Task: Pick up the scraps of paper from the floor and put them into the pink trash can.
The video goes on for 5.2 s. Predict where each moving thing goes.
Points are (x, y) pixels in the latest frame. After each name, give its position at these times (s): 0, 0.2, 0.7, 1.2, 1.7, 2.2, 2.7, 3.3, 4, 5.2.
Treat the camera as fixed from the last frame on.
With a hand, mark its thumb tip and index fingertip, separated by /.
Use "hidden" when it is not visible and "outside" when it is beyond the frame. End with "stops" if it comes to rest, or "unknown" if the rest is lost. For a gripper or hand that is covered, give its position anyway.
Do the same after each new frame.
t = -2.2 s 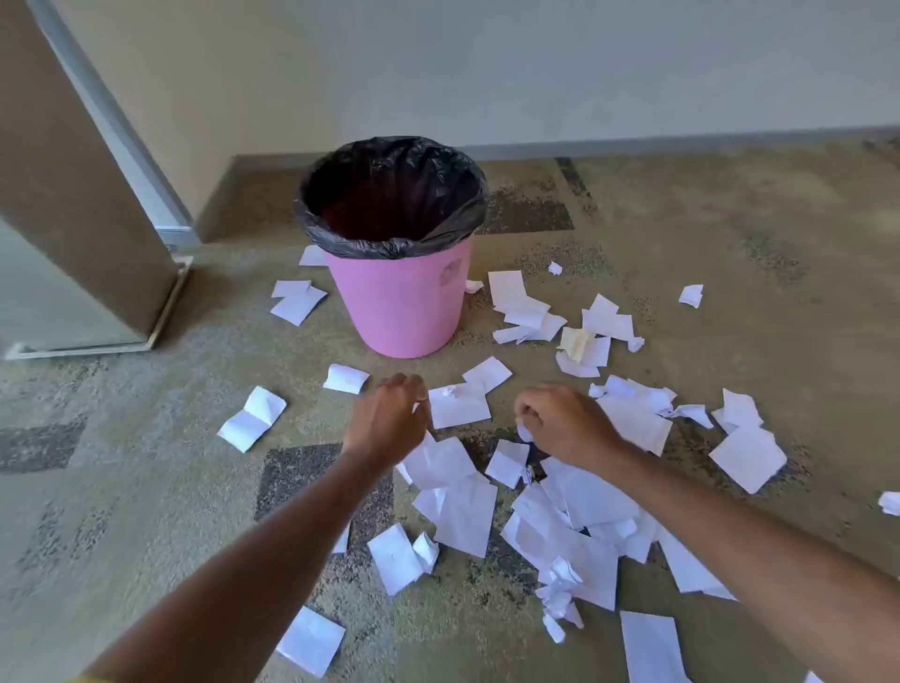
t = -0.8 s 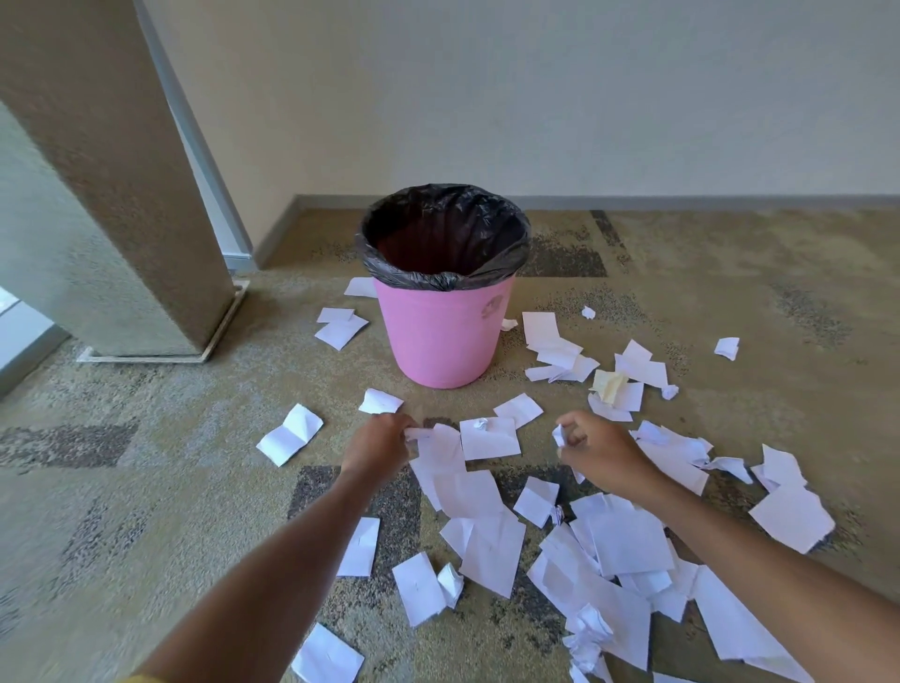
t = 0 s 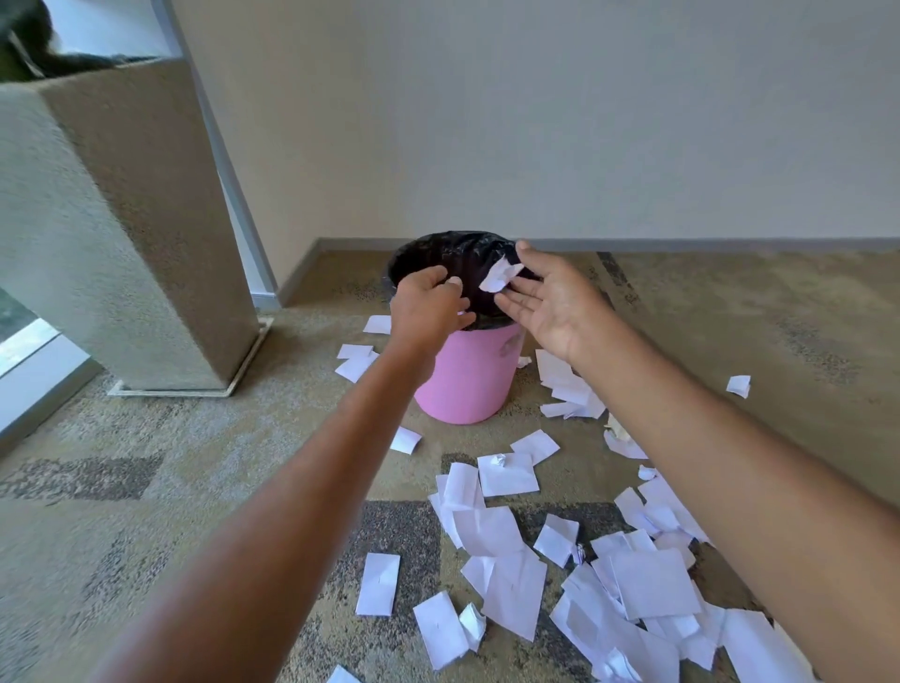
curled white paper slip: (461, 486) (461, 486) (461, 486) (454, 473) (454, 457) (494, 341) hidden hidden hidden hidden
white rectangular paper scrap: (508, 475) (508, 475) (508, 475) (490, 475) (511, 457) (559, 357) (501, 294) hidden hidden hidden
small curved paper scrap: (405, 441) (405, 441) (405, 441) (405, 441) (405, 441) (405, 441) (405, 441) (405, 441) (404, 437) (427, 282)
small square paper scrap: (534, 446) (534, 446) (534, 446) (534, 446) (534, 446) (534, 446) (534, 446) (534, 446) (529, 439) (484, 296)
left hand: (455, 286)/(464, 278) (442, 293)/(458, 292) (450, 469)/(443, 454) (468, 494)/(452, 461) (464, 447)/(449, 419) (497, 313)/(480, 297) (417, 256)/(413, 269) (389, 383)/(397, 386) (412, 442)/(405, 428) (441, 271)/(460, 297)
right hand: (510, 247)/(505, 261) (512, 269)/(511, 280) (514, 435)/(512, 433) (500, 485)/(483, 441) (509, 450)/(510, 435) (554, 331)/(561, 323) (518, 282)/(518, 279) (538, 393)/(534, 388) (540, 460)/(541, 450) (493, 283)/(487, 289)

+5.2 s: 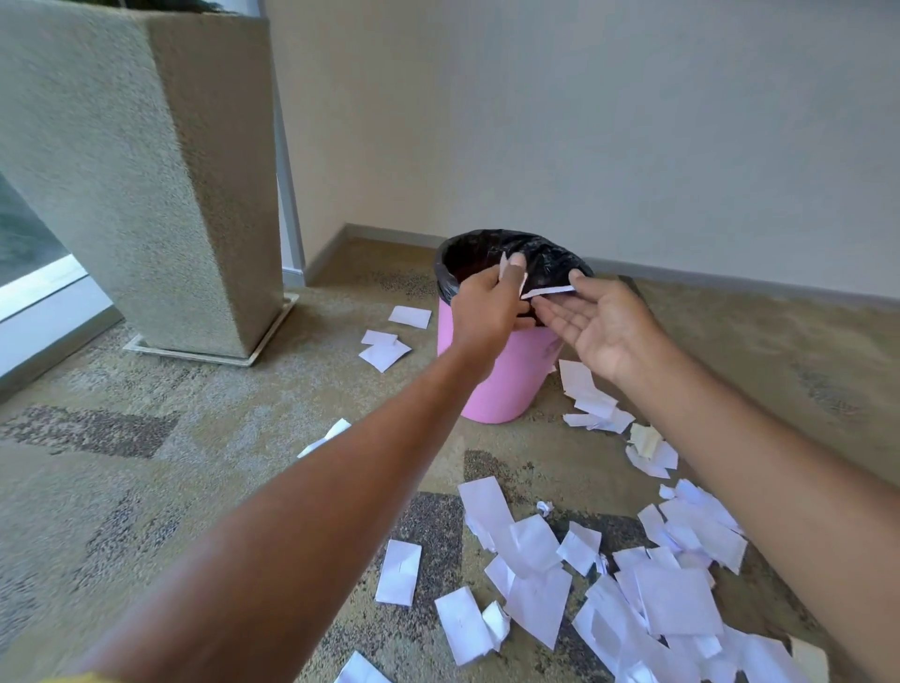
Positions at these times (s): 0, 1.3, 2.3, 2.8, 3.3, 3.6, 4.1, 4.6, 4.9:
creased white paper slip: (326, 437) (349, 439) (467, 467) (496, 494) (495, 465) (508, 375) (484, 246) hidden hidden
overlapping white paper scraps: (485, 510) (485, 510) (485, 510) (518, 516) (524, 490) (568, 400) (554, 273) hidden hidden
tiny crumpled paper ball: (544, 507) (547, 509) (541, 541) hidden hidden hidden (572, 303) (563, 288) (573, 287)
left hand: (518, 260)/(529, 288) (358, 471)/(327, 433) (451, 466)/(449, 464) (483, 528)/(473, 478) (493, 497)/(487, 476) (532, 394)/(524, 393) (523, 227)/(523, 254) (481, 248)/(518, 284) (471, 288)/(494, 332)
right hand: (564, 278)/(552, 285) (545, 517)/(534, 505) (547, 552)/(538, 544) (536, 523)/(548, 528) (539, 501)/(550, 505) (579, 420)/(591, 422) (562, 283)/(558, 284) (555, 284)/(579, 259) (571, 314)/(590, 257)

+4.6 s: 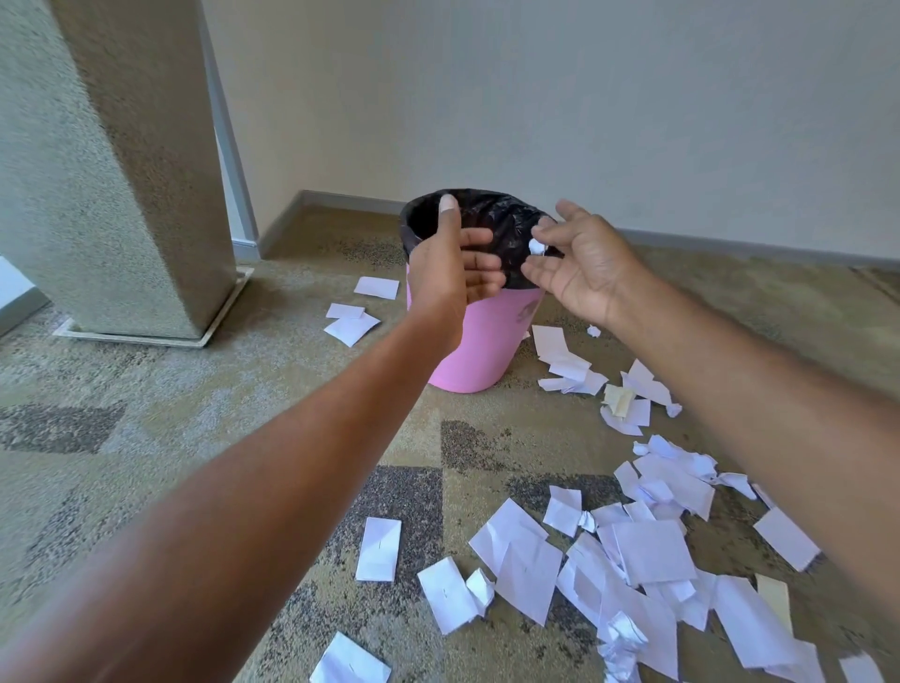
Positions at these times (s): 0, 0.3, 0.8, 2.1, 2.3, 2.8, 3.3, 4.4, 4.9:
narrow white paper rectangle: (378, 549) (378, 549) (378, 549) (352, 664) (367, 658) (351, 674) (348, 605) (444, 494) (507, 234)
wide white paper rectangle: (349, 662) (349, 662) (349, 662) (349, 662) outside outside (343, 642) (432, 509) (510, 254)
large white paper scrap: (529, 579) (529, 579) (529, 579) (532, 588) (510, 580) (447, 616) (446, 615) (486, 549) (556, 251)
white paper scrap with folded piece: (451, 594) (451, 594) (451, 594) (451, 594) (451, 594) (416, 613) (416, 617) (455, 533) hidden
left hand: (448, 203)/(490, 243) (439, 248)/(466, 296) (438, 399)/(422, 416) (370, 673)/(377, 626) outside/(382, 622) outside/(358, 646) (338, 651)/(350, 604) (464, 517)/(450, 489) (500, 146)/(537, 205)
right hand: (529, 241)/(553, 215) (547, 273)/(564, 212) (559, 310)/(550, 274) (522, 573)/(523, 560) (500, 564)/(501, 547) (437, 634)/(444, 557) (441, 622)/(460, 599) (470, 550)/(475, 529) (541, 255)/(534, 252)

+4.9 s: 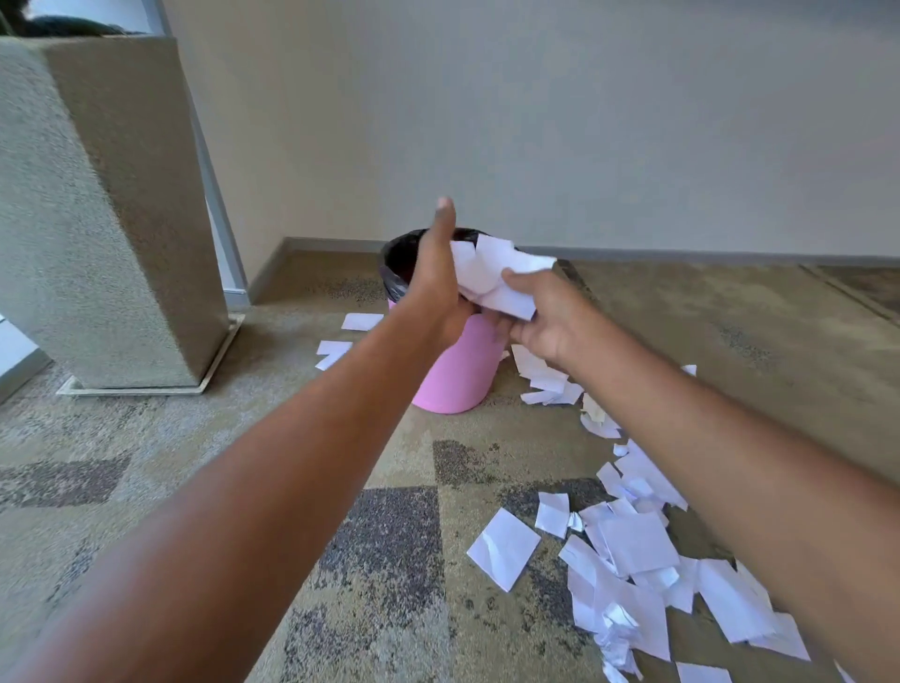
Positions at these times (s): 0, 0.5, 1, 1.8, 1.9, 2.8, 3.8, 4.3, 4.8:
large white paper scrap: (515, 279) (485, 273) hidden hidden hidden hidden hidden hidden hidden
creased white paper square: (503, 548) (503, 548) (503, 548) (518, 554) (517, 556) (513, 558) (508, 551) (555, 498) (567, 451)
large white paper square: hidden hidden hidden outside outside outside (634, 536) (666, 527) (652, 492)
left hand: (456, 198)/(494, 242) (391, 174)/(429, 236) (514, 313)/(526, 334) (519, 586)/(533, 530) (518, 585)/(531, 531) (514, 582)/(524, 527) (513, 560)/(514, 522) (543, 480)/(537, 469) (551, 432)/(551, 425)
right hand: (502, 283)/(497, 281) (494, 208)/(479, 241) (534, 349)/(529, 345) outside/(549, 667) outside outside (685, 560)/(668, 557) (694, 526)/(671, 504) (669, 507)/(663, 489)

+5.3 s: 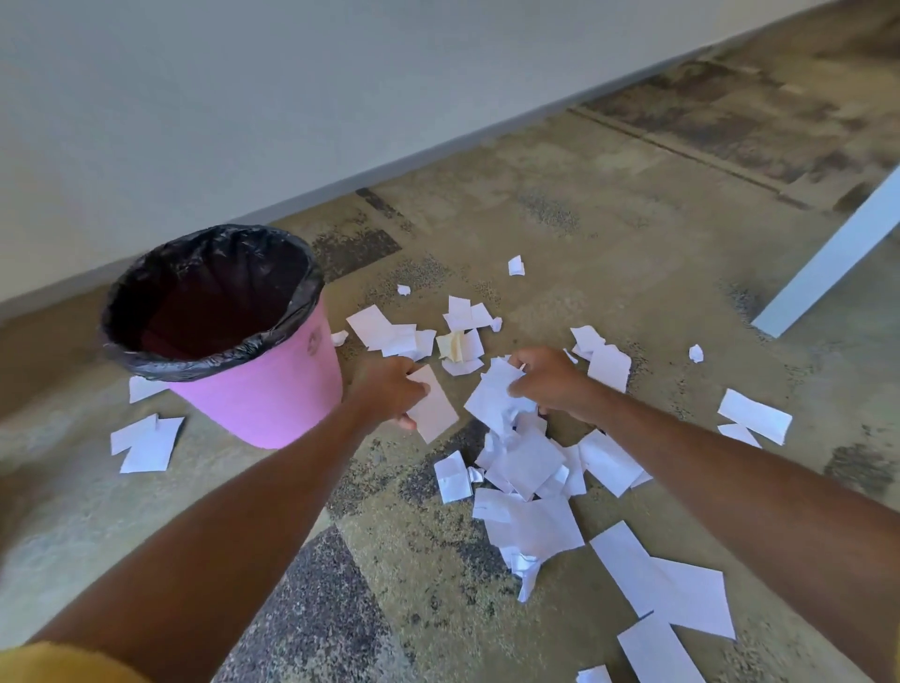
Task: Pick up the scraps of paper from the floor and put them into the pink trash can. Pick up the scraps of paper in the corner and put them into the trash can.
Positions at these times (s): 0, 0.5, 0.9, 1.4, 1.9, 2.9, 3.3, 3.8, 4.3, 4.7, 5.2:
creased white paper square: (430, 404) (464, 304) (364, 262) (208, 281) hidden hidden hidden hidden hidden hidden hidden
large white paper square: (496, 396) (497, 317) (395, 232) (214, 250) hidden hidden hidden hidden hidden hidden hidden
pair of white paper scraps: (148, 442) (148, 442) (148, 442) (148, 442) (148, 442) (125, 422) (132, 434) hidden hidden hidden (165, 509)
flat white paper slip: (145, 387) (145, 387) (145, 387) (145, 387) (145, 387) (145, 387) (145, 387) (140, 378) (136, 413) (175, 461) (199, 517)
left hand: (422, 390)/(416, 382) (446, 331)/(468, 321) (350, 247)/(368, 237) (183, 263)/(194, 261) (40, 310)/(53, 296) (119, 454)/(120, 435) (123, 455)/(119, 449) (139, 459)/(127, 444) (119, 454)/(119, 446) (154, 472)/(161, 467) (170, 503)/(178, 502)
right hand: (518, 391)/(520, 385) (499, 321)/(512, 314) (393, 240)/(408, 237) (209, 225)/(226, 223) (199, 259)/(212, 253) (51, 458)/(36, 458) (116, 415)/(116, 408) (91, 424)/(130, 394) (119, 436)/(133, 432) (167, 483)/(174, 484) (184, 508)/(188, 523)

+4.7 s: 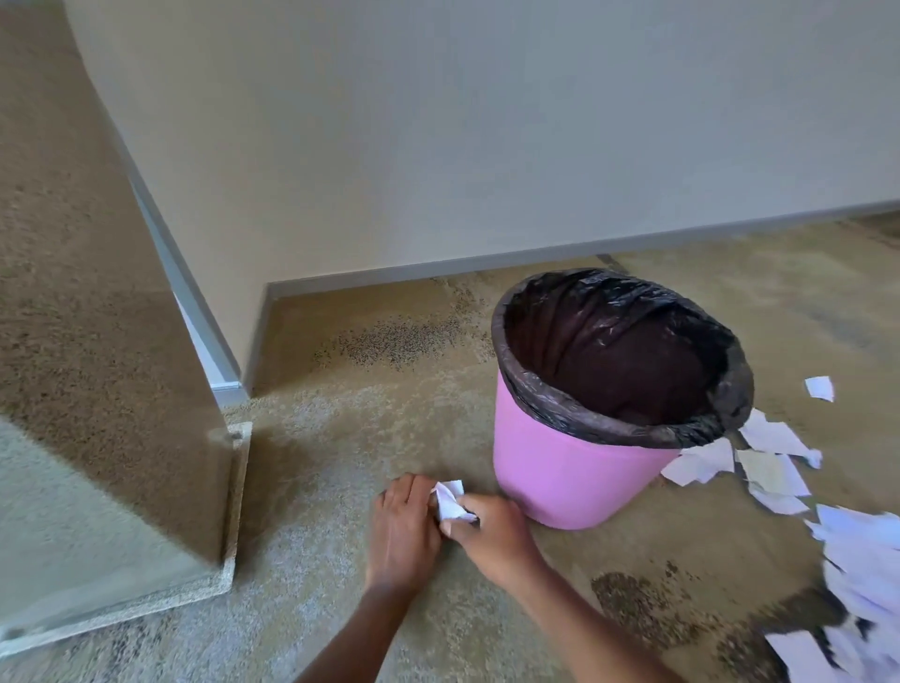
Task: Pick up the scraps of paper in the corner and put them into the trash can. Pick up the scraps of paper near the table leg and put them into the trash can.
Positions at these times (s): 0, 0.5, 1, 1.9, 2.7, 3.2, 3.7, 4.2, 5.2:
pair of white paper scraps: hidden (491, 580) (670, 472) hidden hidden hidden hidden hidden hidden
flat white paper slip: (453, 501) (522, 600) (625, 460) hidden hidden hidden hidden hidden hidden
left hand: (430, 506)/(434, 502) (488, 569)/(498, 571) (625, 450)/(621, 416) outside outside outside outside outside outside
right hand: (447, 527)/(464, 534) (532, 594)/(542, 619) (686, 471)/(697, 419) outside outside outside outside outside outside

